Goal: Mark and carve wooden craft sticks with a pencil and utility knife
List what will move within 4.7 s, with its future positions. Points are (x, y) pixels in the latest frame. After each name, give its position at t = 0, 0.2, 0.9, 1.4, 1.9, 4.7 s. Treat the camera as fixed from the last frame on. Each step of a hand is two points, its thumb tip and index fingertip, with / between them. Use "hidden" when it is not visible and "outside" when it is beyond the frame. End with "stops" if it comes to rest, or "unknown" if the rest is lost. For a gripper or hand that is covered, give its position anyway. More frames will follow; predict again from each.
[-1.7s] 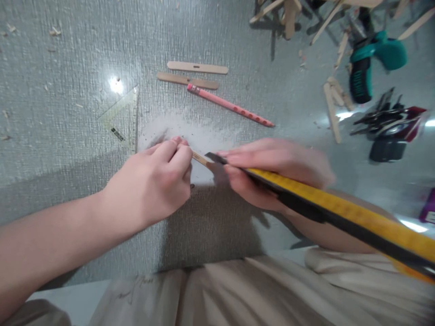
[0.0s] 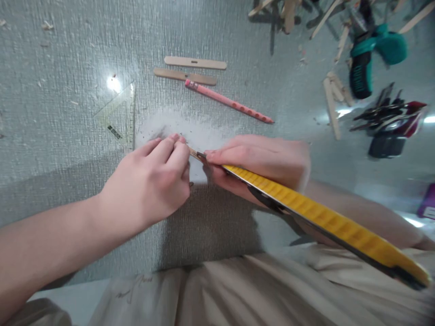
yellow utility knife: (299, 210) (307, 199) (338, 156) (338, 172) (328, 170) hidden
wooden craft stick: (192, 152) (194, 152) (192, 159) (188, 164) (191, 158) (195, 156)
left hand: (185, 158)/(189, 150) (184, 159)/(189, 152) (191, 178)/(179, 185) (189, 175)/(208, 136) (185, 153)/(190, 152) (186, 147)/(186, 159)

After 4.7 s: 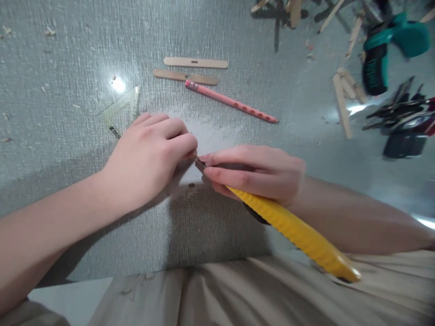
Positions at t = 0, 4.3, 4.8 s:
wooden craft stick: (196, 158) (208, 206) (214, 215)

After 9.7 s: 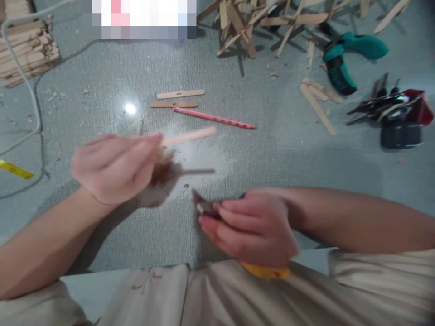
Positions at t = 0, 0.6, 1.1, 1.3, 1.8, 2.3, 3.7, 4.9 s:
yellow utility knife: (238, 243) (234, 232) (237, 234) (241, 234) (270, 175) (245, 172) (243, 173) hidden
wooden craft stick: (173, 140) (191, 173) (187, 169) (180, 159) (183, 156) stops
left hand: (151, 162)/(167, 148) (163, 181)/(167, 195) (164, 179)/(169, 188) (166, 160)/(173, 164) (169, 150)/(179, 155) stops
right hand: (205, 238)/(208, 232) (204, 207)/(207, 210) (204, 211)/(207, 213) (208, 222)/(210, 217) (210, 165)/(209, 166) (201, 167)/(197, 167) (201, 170)/(196, 169) unknown

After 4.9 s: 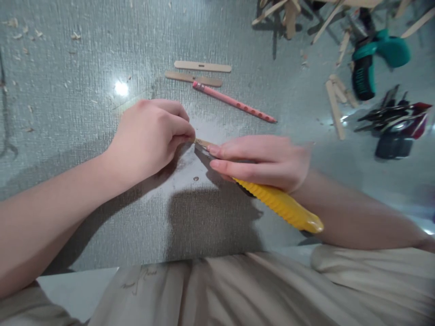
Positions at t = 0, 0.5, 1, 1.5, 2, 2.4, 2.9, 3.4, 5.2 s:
yellow utility knife: hidden (276, 170) (286, 166) (279, 168) (267, 178) (265, 182) (246, 198) (244, 203) (249, 212)
wooden craft stick: (199, 142) (198, 141) (198, 141) (198, 141) (198, 141) (198, 141) (200, 143) (209, 148) (219, 186)
left hand: (182, 131)/(191, 144) (180, 130)/(190, 145) (178, 131)/(191, 146) (181, 130)/(192, 144) (179, 131)/(190, 144) (180, 133)/(190, 144) (182, 136)/(185, 142) (190, 143)/(195, 153) (188, 187)/(201, 199)

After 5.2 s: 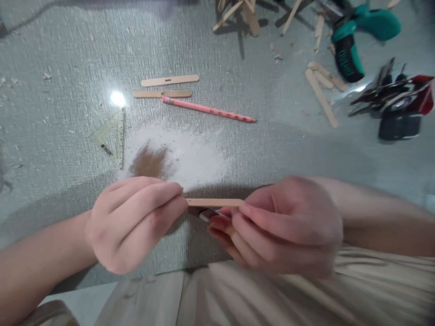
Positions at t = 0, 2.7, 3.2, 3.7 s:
yellow utility knife: (224, 226) hidden hidden (268, 189)
wooden craft stick: (194, 202) (178, 164) stops
left hand: (164, 207)/(177, 217) (172, 170)/(173, 178) (179, 180)/(174, 179) (177, 179)/(187, 144)

